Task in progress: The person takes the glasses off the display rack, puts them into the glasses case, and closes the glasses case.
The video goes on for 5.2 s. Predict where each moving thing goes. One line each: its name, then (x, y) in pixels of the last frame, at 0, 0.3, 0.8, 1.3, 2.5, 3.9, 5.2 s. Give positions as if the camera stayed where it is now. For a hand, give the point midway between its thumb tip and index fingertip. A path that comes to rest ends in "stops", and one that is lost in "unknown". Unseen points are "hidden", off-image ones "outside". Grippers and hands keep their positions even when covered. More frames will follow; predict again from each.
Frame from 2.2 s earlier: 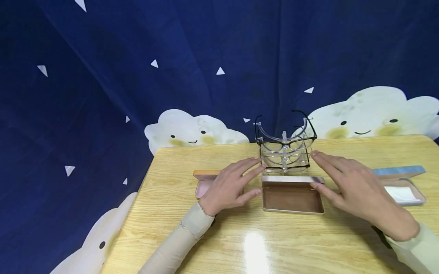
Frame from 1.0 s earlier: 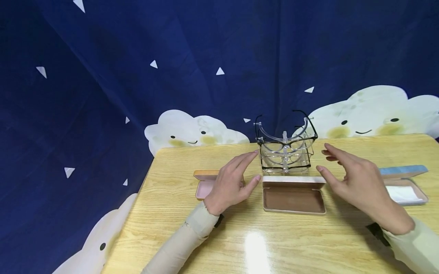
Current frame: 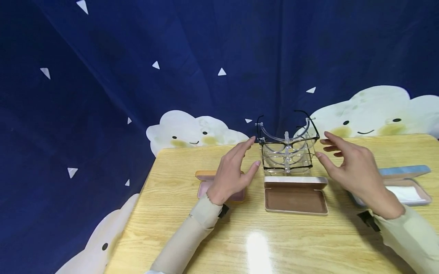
left hand: (259, 149) (261, 145) (262, 141) (264, 140) (259, 139) stops
right hand: (322, 144) (321, 142) (316, 137) (315, 136) (318, 139) (317, 145) (318, 148)

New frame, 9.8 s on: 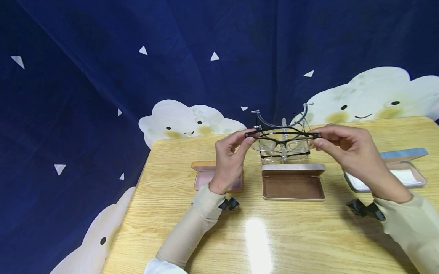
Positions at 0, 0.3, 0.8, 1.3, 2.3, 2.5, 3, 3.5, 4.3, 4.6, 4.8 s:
black-framed glasses: (283, 142) (283, 142) (284, 142) (285, 144) (294, 161) (295, 168) (293, 180) (294, 183) (293, 186) stops
left hand: (257, 134) (257, 135) (258, 136) (259, 139) (269, 159) (270, 166) (267, 177) (269, 181) stops
right hand: (315, 138) (314, 138) (315, 138) (316, 138) (324, 157) (324, 163) (322, 176) (324, 179) (322, 183) stops

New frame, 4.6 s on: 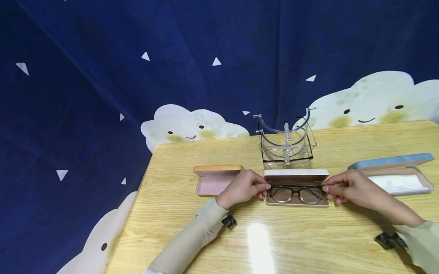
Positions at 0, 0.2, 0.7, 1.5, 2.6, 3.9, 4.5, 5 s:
left hand: (272, 189) (271, 188) (269, 188) (267, 174) (270, 177) (269, 186) (269, 186) (267, 176)
right hand: (325, 189) (326, 189) (327, 188) (331, 171) (328, 176) (324, 187) (322, 187) (326, 177)

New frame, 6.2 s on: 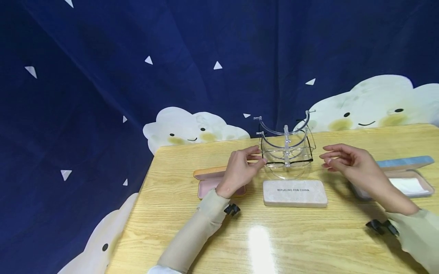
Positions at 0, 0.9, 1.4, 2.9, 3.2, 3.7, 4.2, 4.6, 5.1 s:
thin gold wire-framed glasses: (287, 152) (288, 152) (288, 153) (292, 158) (294, 161) (296, 164) (295, 168) (294, 166) (292, 165)
right hand: (325, 155) (318, 143) (317, 145) (324, 146) (327, 146) (331, 146) (333, 150) (329, 150) (326, 150)

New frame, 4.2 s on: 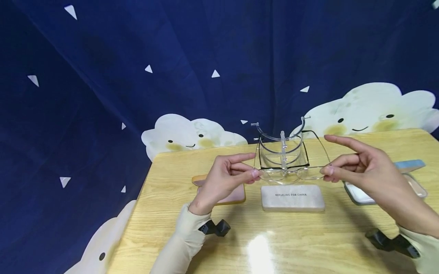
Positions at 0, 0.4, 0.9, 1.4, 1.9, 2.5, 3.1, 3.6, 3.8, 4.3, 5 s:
right hand: (327, 154) (324, 154) (321, 154) (320, 156) (319, 161) (317, 163) stops

